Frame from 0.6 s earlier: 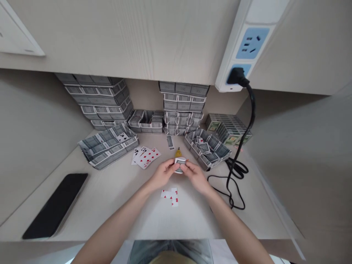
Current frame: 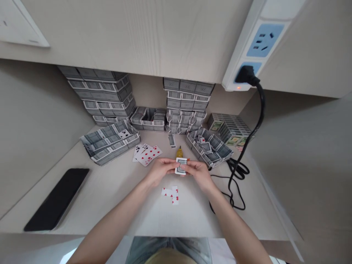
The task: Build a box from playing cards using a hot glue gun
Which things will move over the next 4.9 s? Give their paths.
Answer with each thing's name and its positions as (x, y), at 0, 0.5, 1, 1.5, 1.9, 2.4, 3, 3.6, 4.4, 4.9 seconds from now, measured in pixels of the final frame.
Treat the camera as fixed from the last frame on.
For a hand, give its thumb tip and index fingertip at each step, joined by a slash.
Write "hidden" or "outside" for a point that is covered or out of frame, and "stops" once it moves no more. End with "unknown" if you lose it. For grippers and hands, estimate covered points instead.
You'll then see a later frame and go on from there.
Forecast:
red diamonds playing card: (181, 166) (181, 166) (183, 168) (176, 174) (176, 174) (176, 166) (181, 164) (166, 151) (163, 151) (166, 154)
left hand: (180, 164)/(180, 163) (181, 164)/(181, 164) (182, 165)/(180, 167) (184, 165)/(186, 163) (183, 164)/(186, 163) (175, 157)/(180, 154) (178, 163)/(178, 156) (163, 150)/(161, 148) (159, 150)/(160, 150) (162, 152)/(162, 152)
right hand: (183, 167)/(179, 165) (183, 167)/(179, 166) (182, 165)/(184, 170) (176, 171)/(176, 172) (178, 169)/(175, 173) (181, 164)/(182, 171) (192, 157)/(183, 173) (189, 173)/(184, 159) (179, 168)/(179, 165) (181, 166)/(180, 162)

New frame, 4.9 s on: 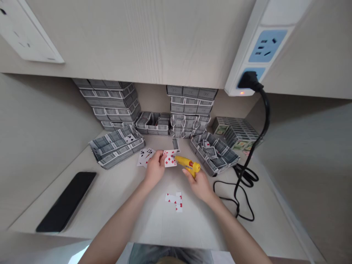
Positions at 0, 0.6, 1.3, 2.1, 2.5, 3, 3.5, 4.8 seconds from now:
red diamonds playing card: (169, 158) (169, 157) (166, 154) (174, 161) (179, 165) (181, 169) (179, 176) (181, 182)
cut card strip with red hearts: (171, 198) (171, 198) (171, 198) (183, 170) (189, 168) (189, 167) (189, 170) (186, 172)
left hand: (165, 156)/(166, 157) (164, 156)/(164, 156) (161, 154)/(162, 154) (170, 158)/(170, 160) (174, 162)/(174, 165) (177, 164)/(180, 164) (182, 168)/(183, 166) (186, 172)/(177, 180)
right hand: (185, 171)/(184, 167) (190, 168)/(191, 164) (193, 179)/(189, 167) (185, 171)/(186, 174) (190, 168)/(193, 175) (192, 167)/(194, 174) (189, 169)/(189, 176) (190, 169)/(190, 178)

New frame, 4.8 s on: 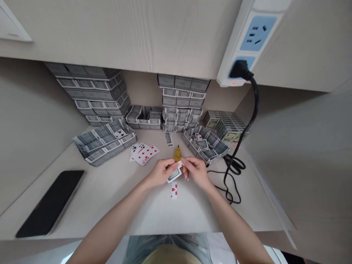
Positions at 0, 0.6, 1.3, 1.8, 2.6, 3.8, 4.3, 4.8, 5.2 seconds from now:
red diamonds playing card: (174, 174) (176, 166) hidden hidden hidden hidden hidden hidden hidden
red diamonds playing card: (148, 153) (148, 153) (153, 152) (154, 149) (156, 144) (184, 158) (179, 160) (179, 163) (178, 165)
left hand: (179, 165)/(171, 173) (176, 162)/(166, 171) (157, 153)/(157, 147) (155, 154)/(153, 145) (160, 149)/(155, 139) (178, 172)/(178, 151) (178, 167)/(181, 156) (177, 164)/(177, 159) (176, 163)/(174, 161)
right hand: (183, 161)/(184, 169) (188, 157)/(186, 160) (200, 155)/(197, 146) (186, 159)/(182, 160) (177, 165)/(175, 162) (184, 163)/(180, 157) (181, 163)/(176, 162) (180, 165)/(179, 162) (181, 164)/(179, 166)

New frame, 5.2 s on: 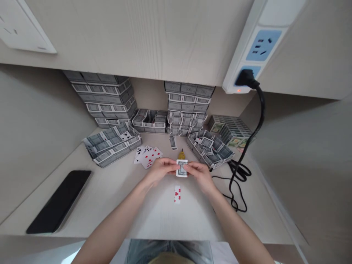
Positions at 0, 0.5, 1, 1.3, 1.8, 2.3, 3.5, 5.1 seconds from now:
red diamonds playing card: (182, 169) (182, 169) (182, 170) (183, 170) (173, 170) (174, 171) (177, 165) (167, 153)
left hand: (181, 166)/(179, 165) (181, 167)/(179, 166) (181, 168)/(178, 168) (182, 168)/(178, 168) (182, 165)/(184, 163) (178, 160)/(182, 162) (181, 170)/(183, 159) (163, 153)/(160, 157)
right hand: (186, 167)/(184, 169) (185, 167)/(184, 172) (184, 167)/(187, 174) (184, 166)/(187, 172) (178, 171)/(180, 181) (178, 171)/(180, 182) (184, 167)/(183, 165) (186, 166)/(183, 164)

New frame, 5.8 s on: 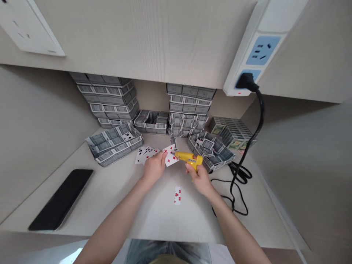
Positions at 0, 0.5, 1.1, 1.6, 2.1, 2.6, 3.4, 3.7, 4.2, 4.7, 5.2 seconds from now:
yellow hot glue gun: (191, 158) (192, 158) (193, 151) (193, 150) (185, 159) stops
red diamonds playing card: (170, 155) (170, 154) (165, 150) (159, 147) (160, 147) (161, 148) (173, 156) (179, 163) (179, 165) (181, 166) (178, 173)
cut card strip with red hearts: (178, 195) (178, 195) (178, 195) (178, 195) (178, 195) (178, 195) (186, 168) (190, 165) (188, 165) (189, 165) (187, 167)
left hand: (166, 155)/(164, 159) (165, 154)/(164, 160) (160, 151)/(159, 158) (155, 148)/(155, 155) (156, 148)/(155, 155) (157, 149)/(156, 155) (171, 156)/(169, 164) (175, 161)/(172, 168) (177, 162)/(174, 168) (175, 159)/(183, 160) (181, 169)/(182, 165)

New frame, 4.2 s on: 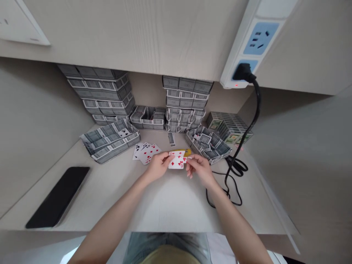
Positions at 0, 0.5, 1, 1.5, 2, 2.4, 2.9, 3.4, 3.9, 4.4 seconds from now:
red diamonds playing card: (177, 160) (178, 161) (176, 168) (175, 174) (179, 167) (180, 167) (179, 167) (180, 167) (180, 166) (196, 151)
cut card strip with red hearts: (185, 160) (186, 159) (184, 162) (180, 167) (179, 154) (179, 153) (178, 155) (178, 154) (179, 153) (200, 139)
left hand: (174, 157)/(171, 163) (172, 154)/(181, 155) (179, 164)/(179, 160) (182, 169)/(178, 171) (180, 159)/(177, 165) (181, 161)/(179, 169) (179, 161)/(176, 170) (178, 160)/(178, 169) (179, 160)/(178, 168) (179, 163)/(173, 173)
right hand: (187, 159)/(187, 162) (189, 158)/(189, 162) (185, 163)/(184, 166) (183, 166)/(182, 170) (184, 160)/(185, 167) (185, 159)/(184, 166) (184, 160)/(183, 166) (184, 160)/(183, 166) (186, 158)/(184, 163) (204, 147)/(202, 149)

